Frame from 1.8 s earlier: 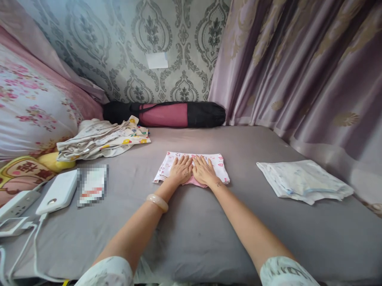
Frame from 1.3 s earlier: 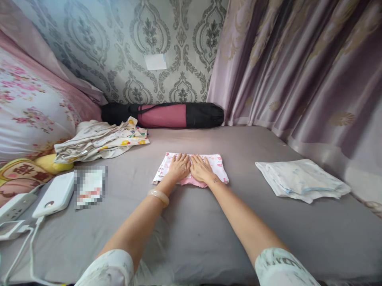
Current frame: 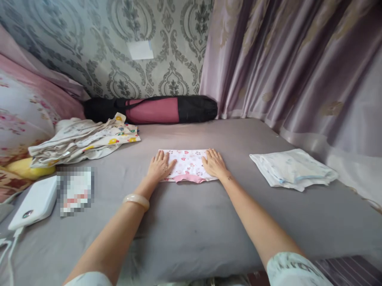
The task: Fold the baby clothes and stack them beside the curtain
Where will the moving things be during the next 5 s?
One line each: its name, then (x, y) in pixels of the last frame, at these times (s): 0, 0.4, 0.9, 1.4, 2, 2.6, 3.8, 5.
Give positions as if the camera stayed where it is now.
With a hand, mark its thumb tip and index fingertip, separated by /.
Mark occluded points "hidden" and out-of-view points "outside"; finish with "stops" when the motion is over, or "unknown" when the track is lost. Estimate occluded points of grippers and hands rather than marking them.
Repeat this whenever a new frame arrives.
white baby garment with pink print and pink trim: (187, 164) (187, 164) (187, 164) (187, 164) (187, 164) (187, 164) (187, 164) (182, 170)
left hand: (174, 162)/(168, 154) (180, 166)/(172, 156) (173, 168)/(168, 159) (154, 160)/(154, 157) (142, 158)/(150, 158) (170, 165)/(173, 157) (188, 163)/(187, 155) (162, 163)/(156, 168)
right hand: (204, 159)/(207, 152) (193, 160)/(195, 152) (181, 161)/(184, 153) (173, 163)/(176, 155) (154, 161)/(158, 152) (177, 160)/(177, 152) (191, 162)/(190, 155) (212, 164)/(213, 162)

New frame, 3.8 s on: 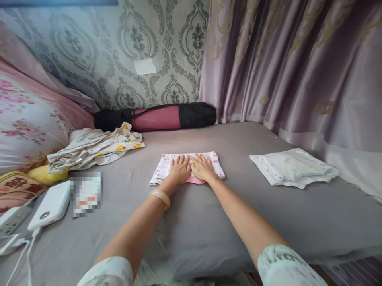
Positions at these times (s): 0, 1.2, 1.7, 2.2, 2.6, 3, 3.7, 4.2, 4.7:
white baby garment with pink print and pink trim: (187, 168) (183, 170) (182, 171) (227, 162) (278, 154) (296, 156) (281, 165) (278, 166) (278, 166)
left hand: (190, 164)/(188, 157) (165, 165)/(160, 171) unknown
right hand: (193, 163)/(191, 157) (212, 164)/(214, 163) (213, 165)/(214, 164) (264, 156)/(265, 158) (321, 150)/(322, 149) (347, 151)/(343, 147) (331, 160)/(326, 158) (310, 155)/(306, 153) (296, 153)/(292, 152)

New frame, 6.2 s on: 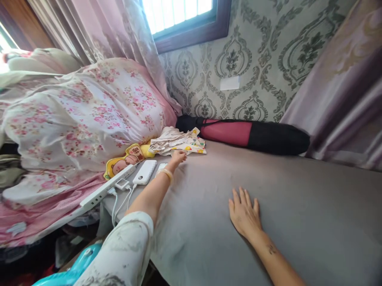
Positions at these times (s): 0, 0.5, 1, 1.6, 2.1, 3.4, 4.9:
cream long-sleeved baby shirt: (167, 140) (171, 141) (173, 137) (238, 170) (307, 221) (293, 222) (287, 153)
left hand: (186, 153)/(188, 156) (157, 145)/(158, 141) (172, 126)/(172, 126) (258, 149)/(254, 152) (299, 196)/(293, 183) (265, 201)/(255, 199) (250, 125)/(244, 126)
right hand: (231, 202)/(233, 191) (231, 203)/(233, 191) (231, 202)/(233, 191) (270, 180)/(267, 171) (351, 202)/(337, 206) (332, 198)/(324, 198) outside

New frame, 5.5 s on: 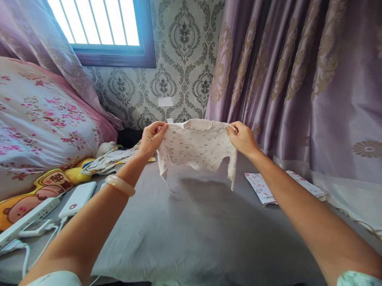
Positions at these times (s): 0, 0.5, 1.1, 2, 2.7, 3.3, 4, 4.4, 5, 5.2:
cream long-sleeved baby shirt: (197, 145) (191, 192) (192, 196) (191, 186) (191, 183) (191, 178) stops
left hand: (169, 127)/(169, 129) (171, 150)/(167, 154) (175, 164)/(174, 166) (183, 159)/(182, 161) (194, 161)/(193, 160) (213, 169)/(213, 165) (216, 171)/(215, 166) (214, 172)/(214, 166) (208, 169)/(207, 164) (179, 169)/(178, 167)
right hand: (227, 127)/(227, 131) (214, 151)/(218, 154) (209, 166)/(211, 167) (198, 160)/(198, 160) (230, 176)/(234, 180) (241, 168)/(241, 168) (235, 167)/(232, 166) (213, 167)/(215, 165) (227, 171)/(229, 168) (218, 168)/(219, 164)

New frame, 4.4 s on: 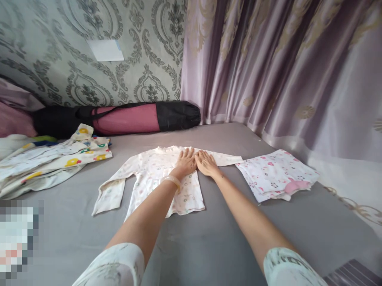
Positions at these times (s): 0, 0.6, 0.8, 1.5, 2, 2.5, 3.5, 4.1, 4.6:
left hand: (197, 162)/(198, 152) (189, 163)/(188, 154) (146, 171)/(147, 165) (109, 196)/(100, 201) (65, 192)/(74, 181) (84, 175)/(78, 181) (111, 194)/(110, 199) (136, 210)/(130, 216) (124, 211)/(125, 194)
right hand: (196, 156)/(199, 151) (214, 159)/(217, 153) (204, 157)/(204, 150) (170, 155)/(177, 147) (170, 155)/(176, 147) (150, 158)/(151, 153) (194, 169)/(194, 173) (195, 198)/(198, 197) (204, 198)/(198, 189)

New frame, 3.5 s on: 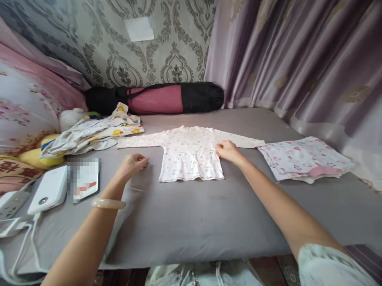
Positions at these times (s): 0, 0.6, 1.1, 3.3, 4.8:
left hand: (148, 158)/(146, 162) (167, 172)/(163, 176) (159, 171)/(157, 160) (188, 164)/(186, 153) (218, 142)/(215, 131)
right hand: (216, 146)/(215, 150) (216, 170)/(218, 170) (224, 170)/(219, 163) (199, 161)/(203, 150) (256, 125)/(259, 122)

